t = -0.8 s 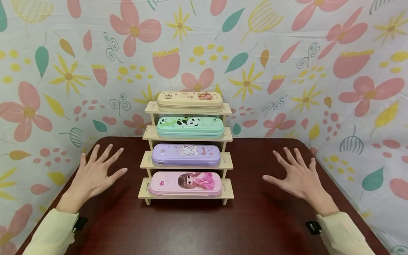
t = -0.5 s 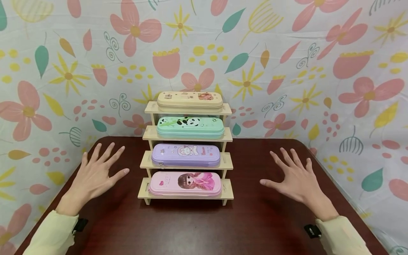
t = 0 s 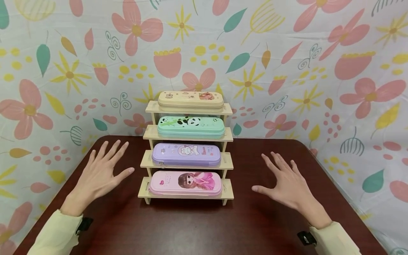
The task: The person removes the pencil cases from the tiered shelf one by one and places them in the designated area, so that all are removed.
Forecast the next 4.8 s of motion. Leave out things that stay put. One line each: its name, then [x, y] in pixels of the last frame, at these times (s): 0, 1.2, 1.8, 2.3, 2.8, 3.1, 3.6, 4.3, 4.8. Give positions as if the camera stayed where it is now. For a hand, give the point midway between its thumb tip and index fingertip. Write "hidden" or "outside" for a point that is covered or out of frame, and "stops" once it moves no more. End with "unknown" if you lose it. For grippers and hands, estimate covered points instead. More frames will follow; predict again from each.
pink pencil case with girl picture: [186, 183] [186, 183] [185, 183] [187, 183] [187, 184] [188, 184] [187, 183] [189, 185] [193, 187]
left hand: [137, 156] [153, 148] stops
right hand: [264, 170] [222, 187] [218, 184] [218, 184] [217, 184] [217, 184] [216, 184] [217, 185] [223, 186]

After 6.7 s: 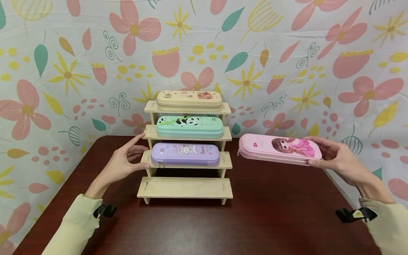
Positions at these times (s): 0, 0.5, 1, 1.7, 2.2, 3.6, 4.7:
pink pencil case with girl picture: [279, 149] [277, 148] [271, 148] [266, 152] stops
right hand: [312, 151] [305, 147] [297, 148] [291, 151] [289, 152] [290, 149] [288, 145]

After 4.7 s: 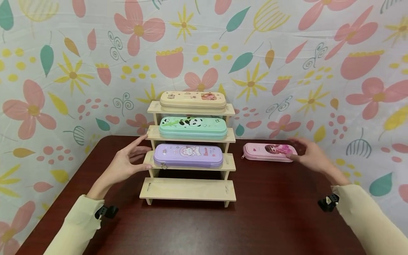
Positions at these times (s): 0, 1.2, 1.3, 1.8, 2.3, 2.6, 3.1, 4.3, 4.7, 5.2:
purple pencil case with bunny picture: [188, 155] [188, 155] [188, 155] [188, 156] [188, 156] [189, 155] [189, 156] [189, 156] [190, 157] [195, 161]
right hand: [293, 147] [228, 159] [226, 158] [222, 158] [218, 155] [218, 156] [217, 157] [217, 157] [219, 157] [223, 160]

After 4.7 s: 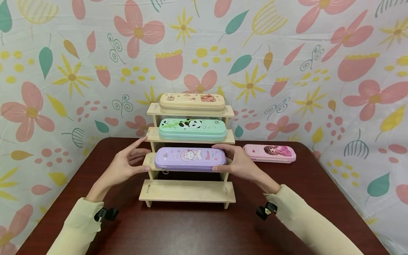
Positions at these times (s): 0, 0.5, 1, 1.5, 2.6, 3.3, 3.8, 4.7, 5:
purple pencil case with bunny picture: [190, 159] [195, 163] [208, 164] [224, 167] [284, 160] [283, 170] [278, 171] stops
right hand: [218, 159] [223, 161] [237, 163] [254, 164] [312, 162] [308, 169] [303, 169] stops

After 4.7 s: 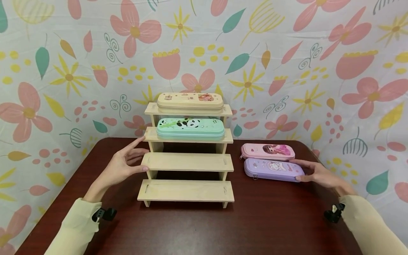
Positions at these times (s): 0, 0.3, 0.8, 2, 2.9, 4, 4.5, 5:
purple pencil case with bunny picture: [274, 169] [273, 168] [274, 168] [256, 171] stops
right hand: [299, 169] [300, 167] [300, 167] [300, 162] [240, 130] [222, 127] stops

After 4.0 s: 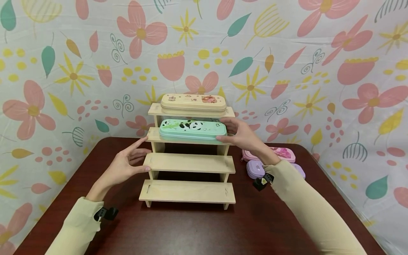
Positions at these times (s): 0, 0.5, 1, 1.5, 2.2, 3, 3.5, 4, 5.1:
mint green panda pencil case: [193, 130] [194, 130] [194, 131] [194, 131] [195, 135] [206, 139] [219, 145] [235, 150] [281, 171]
right hand: [225, 129] [224, 130] [222, 131] [222, 131] [223, 134] [235, 138] [249, 145] [266, 151] [312, 172]

